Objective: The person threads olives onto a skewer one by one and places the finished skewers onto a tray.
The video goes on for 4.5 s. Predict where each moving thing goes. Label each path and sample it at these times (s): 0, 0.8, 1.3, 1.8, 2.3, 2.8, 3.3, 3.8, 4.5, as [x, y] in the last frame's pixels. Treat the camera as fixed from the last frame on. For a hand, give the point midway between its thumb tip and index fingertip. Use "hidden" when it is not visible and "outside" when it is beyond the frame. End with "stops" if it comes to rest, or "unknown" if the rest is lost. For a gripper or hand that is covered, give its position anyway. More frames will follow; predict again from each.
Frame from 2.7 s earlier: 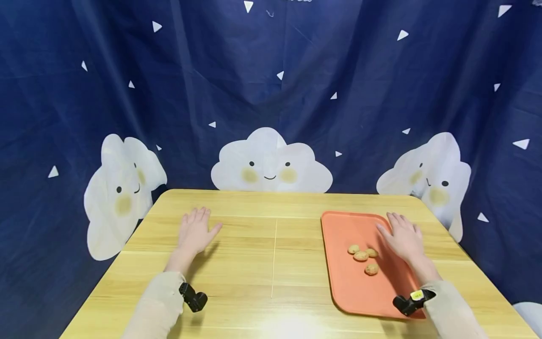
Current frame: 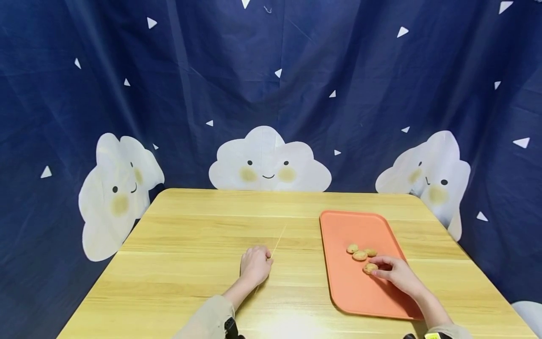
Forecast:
wooden skewer: [273, 255] [277, 256] [279, 251] [281, 247] [287, 247] [293, 252] stops
yellow-green olive: [370, 268] [370, 268] [372, 266] [369, 258] [356, 250] [342, 249] [337, 249] stops
left hand: [270, 262] [267, 261] [266, 257] [260, 253] [263, 253] [264, 257] stops
right hand: [368, 268] [369, 268] [370, 267] [367, 260] [354, 253] [342, 248] [337, 249] [335, 251] [333, 252]

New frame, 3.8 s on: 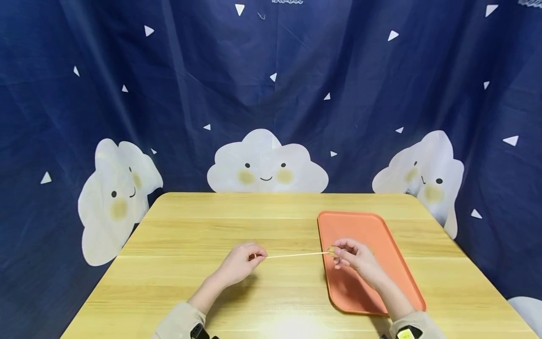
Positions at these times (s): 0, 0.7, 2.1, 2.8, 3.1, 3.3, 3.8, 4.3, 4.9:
wooden skewer: [294, 255] [294, 254] [300, 251] [303, 244] [302, 244] [303, 245] [305, 246] [307, 244] [312, 243]
yellow-green olive: [333, 250] [331, 249] [331, 248] [341, 242] [341, 242] [340, 242] [334, 243] [326, 241] [323, 241]
left hand: [264, 259] [265, 258] [274, 256] [265, 249] [265, 250] [266, 249] [268, 251] [269, 250] [275, 249]
right hand: [332, 251] [330, 251] [329, 250] [343, 244] [343, 243] [342, 242] [336, 243] [327, 242] [324, 242]

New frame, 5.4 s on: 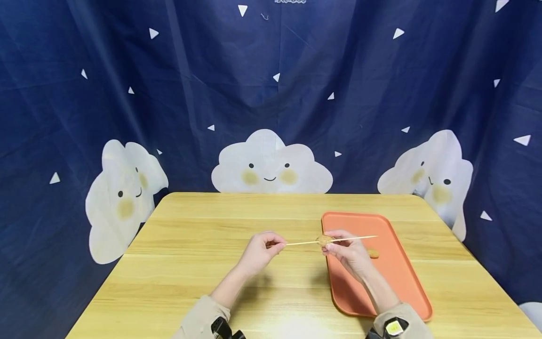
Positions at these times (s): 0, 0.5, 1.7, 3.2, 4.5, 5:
wooden skewer: [321, 241] [322, 241] [325, 243] [306, 240] [302, 246] [303, 249]
yellow-green olive: [324, 240] [319, 241] [310, 245] [289, 243] [284, 249] [286, 252]
left hand: [284, 247] [285, 248] [287, 251] [273, 249] [268, 254] [269, 255]
right hand: [326, 241] [319, 243] [310, 246] [344, 245] [359, 256] [363, 252]

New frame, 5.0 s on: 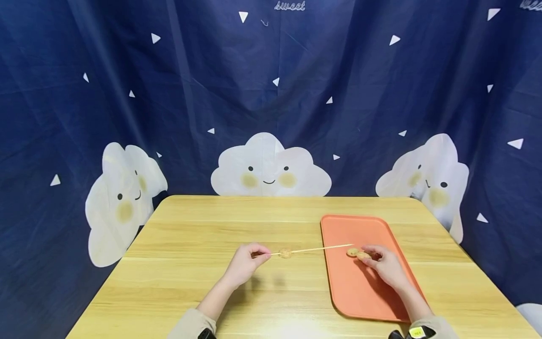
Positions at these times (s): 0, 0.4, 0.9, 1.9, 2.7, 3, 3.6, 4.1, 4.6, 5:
yellow-green olive: [285, 253] [284, 255] [283, 252] [277, 254] [275, 250] [273, 250] [274, 248] [275, 248] [277, 246] [280, 243]
yellow-green olive: [363, 255] [357, 251] [352, 249] [347, 251] [341, 244] [338, 245] [335, 242] [335, 241] stops
left hand: [269, 257] [268, 258] [267, 255] [262, 257] [259, 253] [258, 253] [258, 251] [260, 251] [261, 248] [264, 247]
right hand: [362, 254] [356, 250] [349, 250] [343, 252] [339, 246] [335, 246] [331, 245] [331, 243] [333, 239] [337, 238]

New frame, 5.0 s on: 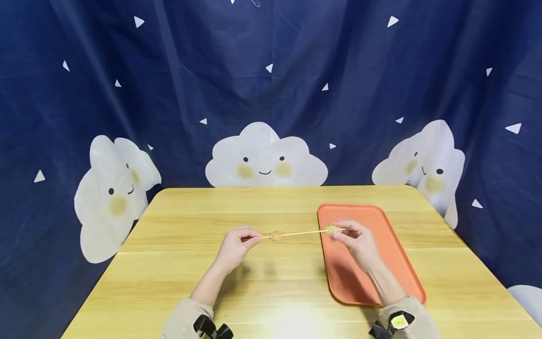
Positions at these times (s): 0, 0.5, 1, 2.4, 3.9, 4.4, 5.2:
wooden skewer: [294, 234] [298, 232] [302, 233] [301, 234] hidden [305, 236] [306, 235]
yellow-green olive: [276, 235] [280, 234] [284, 236] [284, 238] hidden [287, 240] [288, 240]
yellow-green olive: [333, 230] [330, 228] [329, 228] [315, 232] [306, 234] stops
right hand: [334, 230] [331, 229] [330, 229] [314, 232] [305, 234] stops

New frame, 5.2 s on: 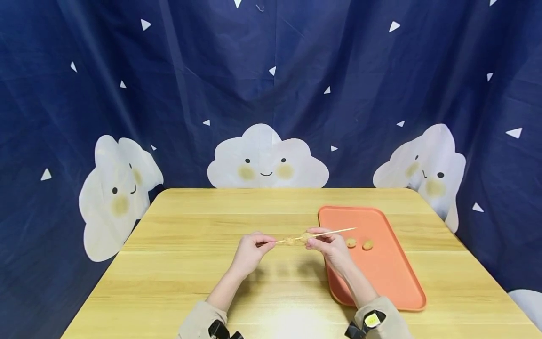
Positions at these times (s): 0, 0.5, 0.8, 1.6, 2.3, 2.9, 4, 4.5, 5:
wooden skewer: [307, 236] [307, 237] [304, 234] [300, 237] [298, 238] [298, 239] [295, 241] stops
yellow-green olive: [290, 241] [289, 241] [287, 239] [284, 242] [281, 243] [282, 245] [279, 246] stops
yellow-green olive: [307, 237] [307, 238] [305, 234] [300, 238] [298, 239] [298, 240] [296, 242] stops
yellow-green olive: [368, 245] [368, 245] [368, 245] [368, 245] [368, 245] [367, 245] [367, 234] [360, 229] [353, 231]
left hand: [275, 244] [274, 244] [273, 243] [268, 245] [267, 246] [268, 248] [265, 248] stops
right hand: [307, 237] [319, 241] [338, 241] [371, 233] [367, 241] [367, 243] [367, 233] [359, 230] [352, 232]

